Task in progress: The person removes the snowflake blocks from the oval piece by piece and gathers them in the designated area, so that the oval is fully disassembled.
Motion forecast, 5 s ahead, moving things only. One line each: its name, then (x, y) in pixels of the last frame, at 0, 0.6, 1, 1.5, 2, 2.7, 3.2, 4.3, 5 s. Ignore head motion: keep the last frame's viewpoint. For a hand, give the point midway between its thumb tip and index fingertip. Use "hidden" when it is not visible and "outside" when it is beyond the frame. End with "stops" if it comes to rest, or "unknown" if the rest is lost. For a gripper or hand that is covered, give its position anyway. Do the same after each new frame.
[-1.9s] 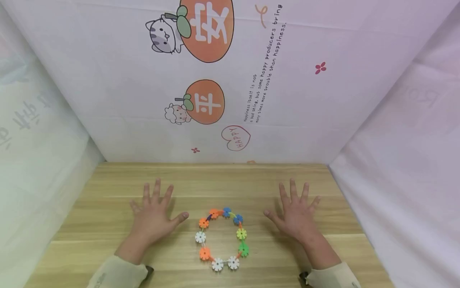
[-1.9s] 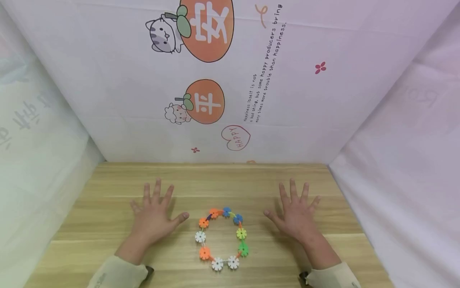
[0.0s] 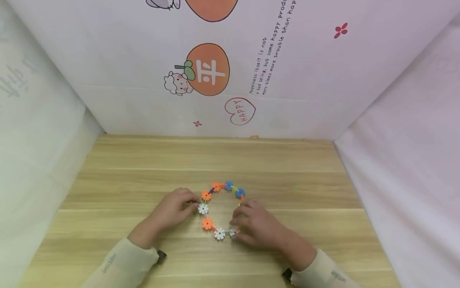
white snowflake block: (219, 234) (219, 235) (221, 220) (221, 204) (225, 200) (227, 197) (228, 198) (230, 198) (230, 203)
white snowflake block: (226, 232) (227, 233) (226, 219) (229, 207) (233, 202) hidden hidden (235, 200) hidden
white snowflake block: (233, 232) (232, 224) (232, 219) (237, 209) (242, 203) hidden hidden hidden hidden
left hand: (204, 205) (205, 205) (210, 204) (223, 207) (226, 205) (230, 205) (230, 205) (233, 223) (230, 228)
right hand: (236, 231) (234, 234) (237, 219) (239, 205) (242, 199) (234, 203) (236, 203) (238, 202) (238, 207)

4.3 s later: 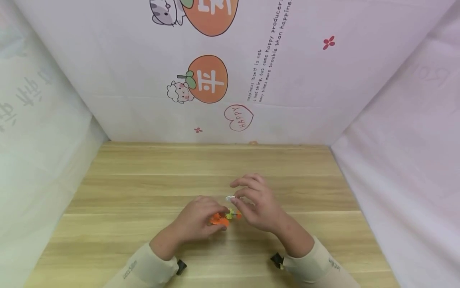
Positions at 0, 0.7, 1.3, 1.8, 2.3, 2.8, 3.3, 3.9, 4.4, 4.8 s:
white snowflake block: (229, 198) (229, 204) (228, 203) (229, 203) (227, 204) (212, 196) (197, 191) (175, 186) stops
white snowflake block: (234, 199) hidden hidden (235, 206) (234, 206) (241, 203) stops
left hand: (232, 222) (229, 227) (230, 207) (228, 207) (227, 206) (214, 199) (197, 190) (175, 183) stops
right hand: (236, 201) (237, 206) (235, 205) (235, 207) (234, 209) (240, 208) stops

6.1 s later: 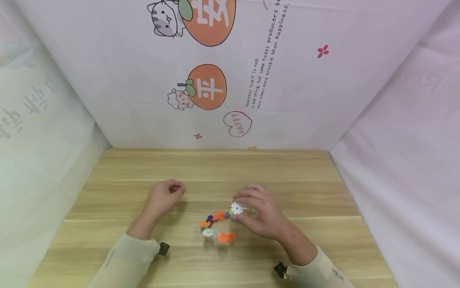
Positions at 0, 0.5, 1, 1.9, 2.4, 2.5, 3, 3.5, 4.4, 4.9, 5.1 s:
white snowflake block: (236, 209) (234, 209) (233, 209) (228, 207) (226, 207) (226, 207) (221, 206) (197, 191) (172, 187) (163, 186) (162, 187)
white snowflake block: (244, 209) (242, 209) (241, 209) (237, 207) (235, 206) (235, 206) (232, 207) (240, 204) stops
left hand: (189, 189) (216, 201) (232, 210) (229, 210) (227, 209) (226, 209) (219, 206) (199, 194) (173, 185) (163, 185) (162, 187)
right hand: (236, 212) (235, 212) (232, 213) (237, 209) (238, 209) (238, 209) (240, 210) (246, 207) stops

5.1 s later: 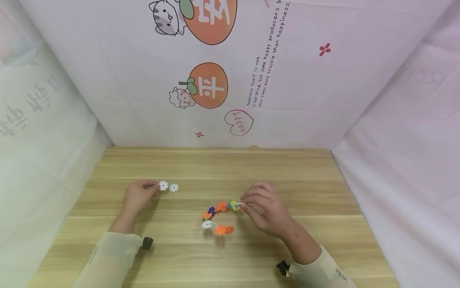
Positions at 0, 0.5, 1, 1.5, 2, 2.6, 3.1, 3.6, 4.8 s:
white snowflake block: (240, 203) (240, 204) (240, 204) (241, 204) (238, 203) (235, 204) (233, 200) (230, 200) (225, 199)
left hand: (163, 185) (164, 187) (164, 187) (164, 186) (178, 184) (205, 190) (224, 199) (232, 203) (228, 203)
right hand: (245, 205) (244, 206) (244, 206) (244, 206) (242, 205) (241, 206) (240, 203) (237, 202) (233, 206)

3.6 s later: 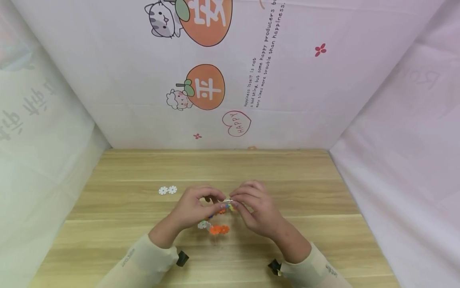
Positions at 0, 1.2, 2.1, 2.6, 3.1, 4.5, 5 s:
white snowflake block: (228, 201) (224, 199) (223, 200) (205, 187) (192, 182) (155, 187) (151, 190)
orange snowflake block: hidden (230, 206) (231, 207) (235, 205) (237, 203) stops
left hand: (230, 204) (226, 204) (225, 206) (206, 192) (192, 185) (154, 185) (152, 188)

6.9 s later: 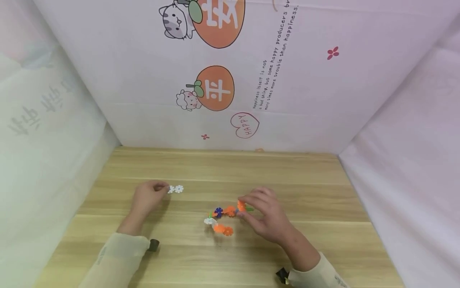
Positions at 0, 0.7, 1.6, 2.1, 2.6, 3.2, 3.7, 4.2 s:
orange snowflake block: (242, 206) (236, 206) (233, 209) (230, 207) (230, 206) (216, 196) (206, 190) (192, 187)
left hand: (173, 187) (215, 197) (235, 209) (232, 208) (231, 206) (219, 197) (209, 190) (195, 186)
right hand: (242, 208) (236, 208) (233, 211) (240, 209) (241, 210) (246, 209) stops

